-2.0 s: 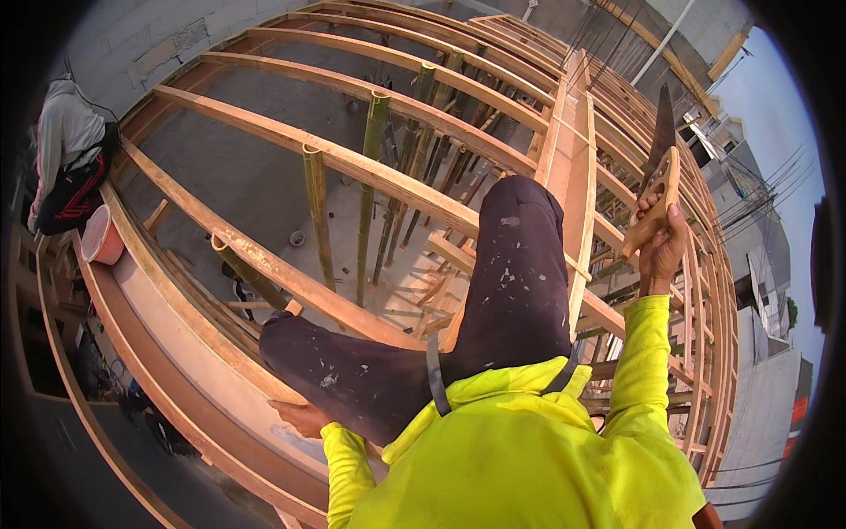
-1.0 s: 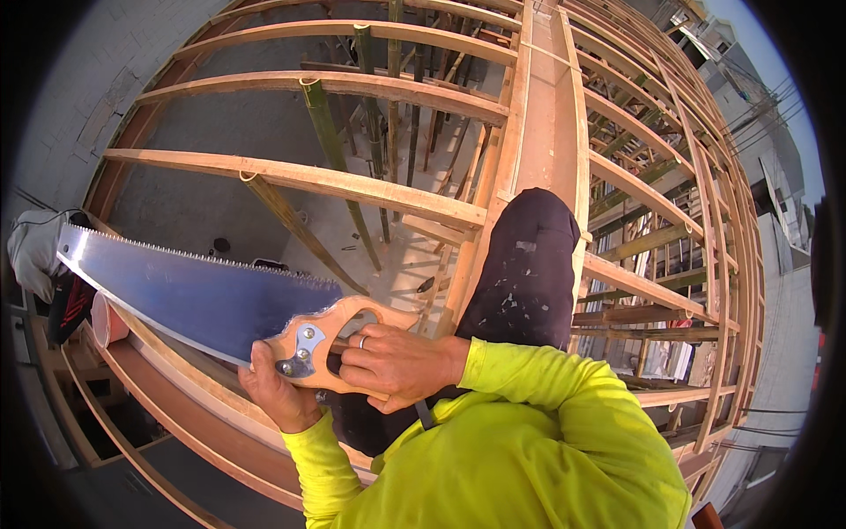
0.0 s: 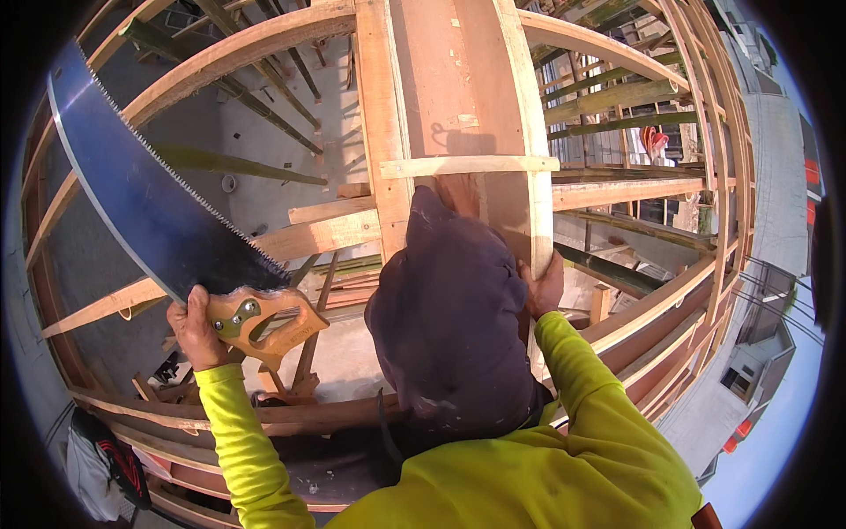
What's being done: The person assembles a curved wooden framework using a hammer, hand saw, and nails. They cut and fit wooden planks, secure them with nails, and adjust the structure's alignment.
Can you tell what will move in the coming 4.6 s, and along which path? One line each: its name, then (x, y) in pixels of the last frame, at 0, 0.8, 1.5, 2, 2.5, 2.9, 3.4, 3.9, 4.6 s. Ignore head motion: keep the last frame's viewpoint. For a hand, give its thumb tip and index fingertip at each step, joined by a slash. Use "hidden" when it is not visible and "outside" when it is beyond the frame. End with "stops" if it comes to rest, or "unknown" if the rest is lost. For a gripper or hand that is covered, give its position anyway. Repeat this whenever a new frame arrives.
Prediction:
hand saw with blue blade and wooden handle: (178, 231) (351, 68) (323, 97) (315, 110) (317, 93) (319, 86) (316, 83) (319, 60) (324, 63)
hammer and hatchet with orange and black handles: hidden hidden hidden hidden hidden (467, 323) (447, 330) (455, 484) (449, 429)
left hand: (198, 287)/(199, 285) (353, 77)/(350, 85) (333, 107)/(334, 117) (310, 99)/(317, 120) (312, 82)/(316, 96) (315, 77)/(321, 91) (314, 74)/(319, 89) (309, 42)/(310, 69) (317, 44)/(318, 65)
right hand: (521, 263)/(548, 247) (509, 285)/(537, 263) (508, 298)/(533, 266) (509, 301)/(533, 271) (447, 311)/(451, 300) (464, 341)/(466, 331) (427, 380)/(432, 361) (422, 514)/(422, 500) (440, 414)/(441, 431)

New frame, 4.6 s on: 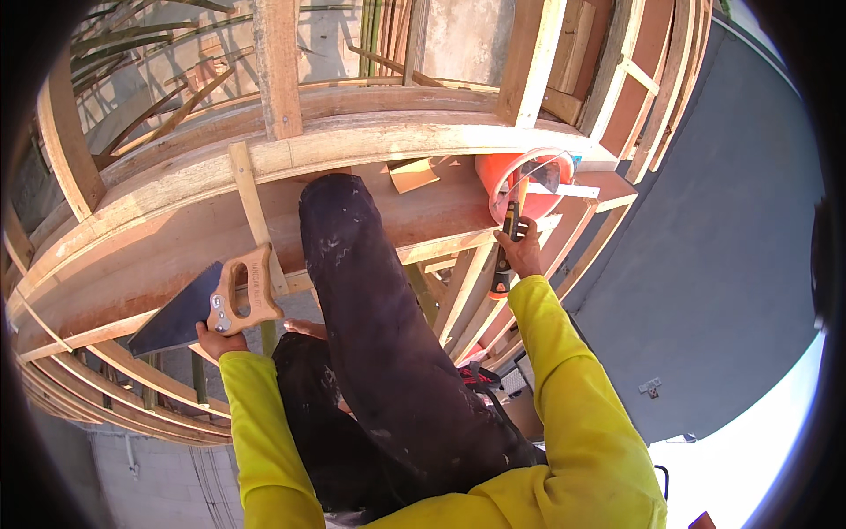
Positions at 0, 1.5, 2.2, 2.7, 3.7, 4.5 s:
hand saw with blue blade and wooden handle: (205, 304) (213, 312) (172, 462) outside (270, 482) (213, 476)
pink plastic bucket with wire handle: (524, 183) (526, 182) (557, 235) (642, 215) hidden hidden
hammer and hatchet with orange and black handles: (513, 231) (504, 227) (562, 289) (634, 239) hidden hidden
left hand: (199, 322)/(207, 305) (208, 324)/(216, 308) (182, 468)/(190, 458) outside/(273, 526) (299, 492)/(309, 484) (235, 489)/(248, 486)
right hand: (496, 232)/(516, 223) (586, 201)/(572, 209) (642, 274)/(615, 278) (713, 201)/(684, 213) unknown

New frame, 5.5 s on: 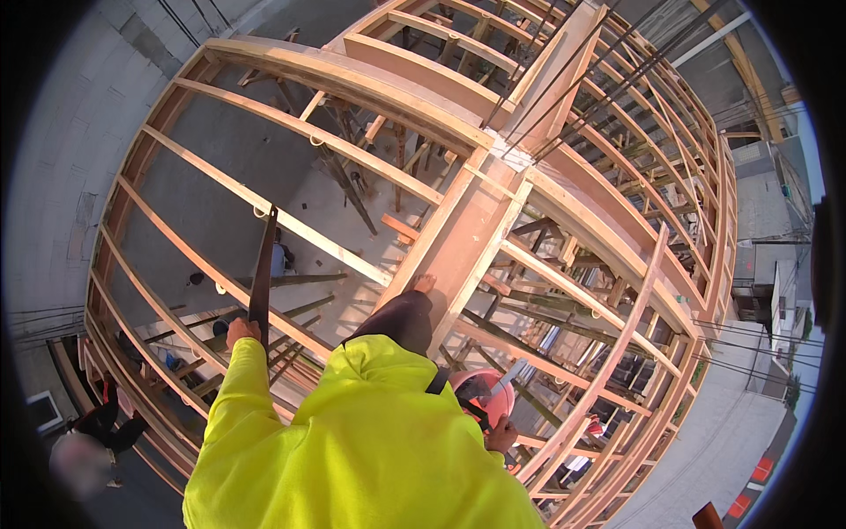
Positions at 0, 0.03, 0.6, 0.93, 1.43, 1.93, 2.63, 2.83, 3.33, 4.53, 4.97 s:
hand saw with blue blade and wooden handle: (262, 288) (265, 287) (293, 240) (308, 262) (333, 263) (333, 257) (312, 241) (311, 229) (332, 144) (251, 67) (266, 58)
pink plastic bucket with wire handle: (481, 399) (484, 399) (545, 311) (551, 244) (546, 194) (526, 160) (466, 10) outside outside outside outside
hammer and hatchet with orange and black handles: (476, 414) (479, 412) (521, 326) (541, 275) (561, 208) (544, 175) (495, 44) (494, 15) (487, 11) outside outside
left hand: (256, 324)/(248, 326) (259, 321)/(252, 323) (290, 271)/(282, 279) (317, 295)/(309, 305) (349, 294)/(343, 307) (353, 286)/(349, 300) (339, 267)/(337, 284) (339, 245)/(338, 264) (360, 147)/(359, 165) (263, 65)/(260, 73) (275, 54)/(274, 62)
right hand: (504, 413)/(495, 427) (508, 409)/(499, 424) (554, 322)/(549, 341) (564, 255)/(566, 275) (566, 201)/(569, 212) (548, 158)/(554, 168) outside outside outside outside outside

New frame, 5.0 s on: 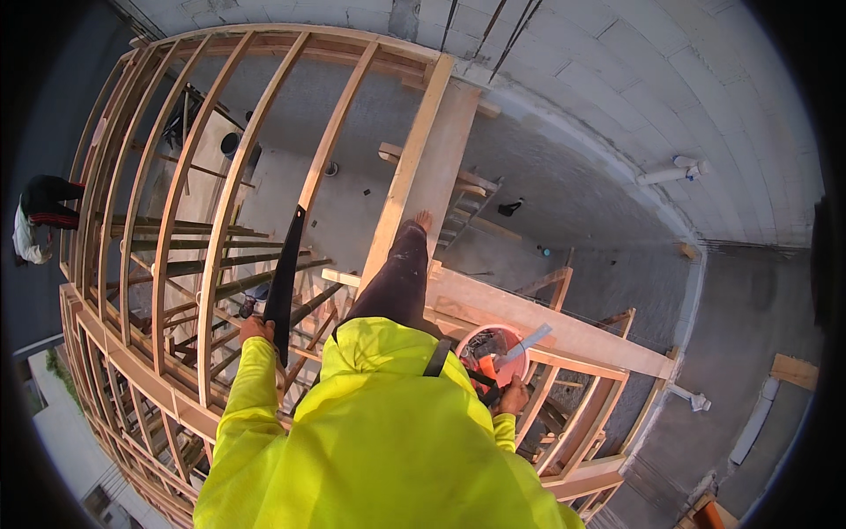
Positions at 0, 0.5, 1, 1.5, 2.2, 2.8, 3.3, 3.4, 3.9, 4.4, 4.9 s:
hand saw with blue blade and wooden handle: (282, 291) (282, 242) (287, 222) (363, 268) (445, 237) (504, 178) (488, 240) (480, 237) (509, 192) (507, 141) (476, 124)
pink plastic bucket with wire handle: (492, 360) (522, 290) (545, 164) (502, 89) (443, 34) (431, 13) outside outside outside outside (295, 12)
hammer and hatchet with orange and black handles: (486, 373) (520, 307) (555, 186) (523, 95) (462, 40) (452, 21) outside outside outside (340, 5) (313, 12)
left hand: (271, 322)/(261, 325) (275, 269)/(265, 275) (291, 256)/(282, 268) (384, 298)/(378, 313) (477, 260)/(481, 274) (536, 195)/(543, 209) (515, 251)/(520, 262) (509, 249)/(514, 258) (539, 204)/(549, 212) (547, 156)/(557, 166) (526, 125)/(534, 137)
right hand: (518, 373)/(511, 382) (557, 292)/(552, 302) (583, 151)/(579, 161) (518, 74)/(527, 83) (461, 6)/(469, 12) outside outside outside outside outside outside

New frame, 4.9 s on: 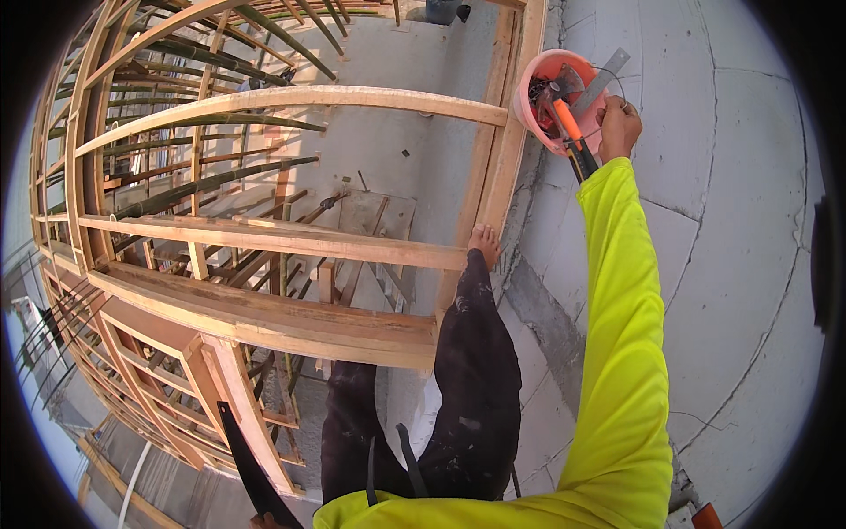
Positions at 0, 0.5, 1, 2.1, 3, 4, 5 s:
hand saw with blue blade and wooden handle: (254, 476) (245, 374) (326, 265) (398, 203) (488, 82) (489, 57) (489, 57)
hammer and hatchet with orange and black handles: (570, 130) (564, 131) (564, 148) stops
left hand: (270, 505)/(264, 506) (258, 419)/(260, 424) (336, 273)/(349, 269) (399, 220)/(401, 225) (337, 245)/(297, 233) (350, 255)/(312, 233) (355, 253)/(319, 235)
right hand: (604, 97)/(605, 99) (569, 168)/(576, 153) (382, 381)/(390, 343) (417, 323)/(428, 289) (466, 128)/(477, 124) (424, 115)/(426, 90) (436, 113)/(435, 87)

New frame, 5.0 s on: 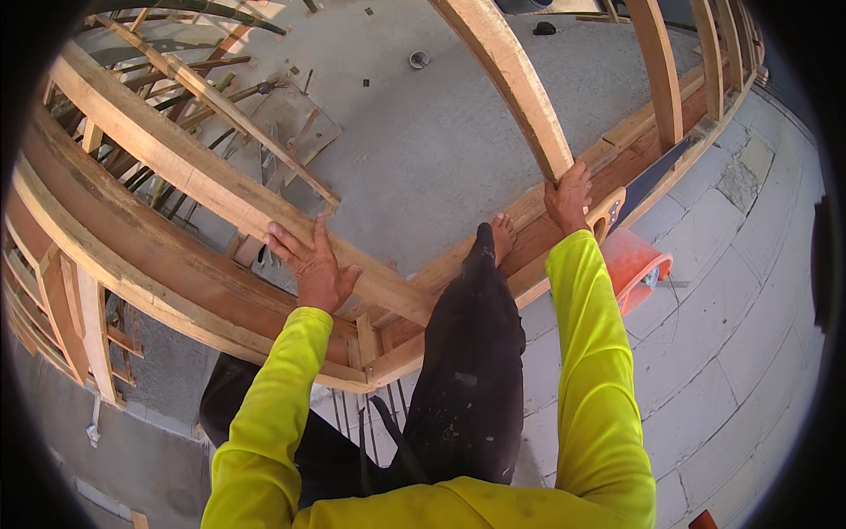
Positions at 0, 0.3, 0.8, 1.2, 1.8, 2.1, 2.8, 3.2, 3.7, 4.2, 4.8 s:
hammer and hatchet with orange and black handles: (622, 336) (622, 336) (622, 336) (622, 336) (622, 336) (622, 336) (622, 336) (622, 336) (622, 336) (622, 336) (613, 319)
left hand: (355, 269)/(317, 215) (360, 260)/(323, 214) (345, 244)/(320, 205) (305, 297)/(251, 286) (321, 423)/(317, 419) (338, 376)/(333, 372) (292, 394)/(277, 390) (276, 385)/(255, 377) (288, 327)/(264, 306) (284, 325)/(259, 308) (288, 331)/(264, 315)
right hand: (548, 181)/(573, 160) (555, 187)/(578, 166) (558, 172)/(581, 154) (545, 158)/(564, 142) (529, 158)/(552, 133) (538, 159)/(560, 133) (551, 160)/(572, 137) (633, 283)/(653, 273) (665, 338)/(671, 332) (644, 306)/(651, 291) (622, 306)/(634, 293)

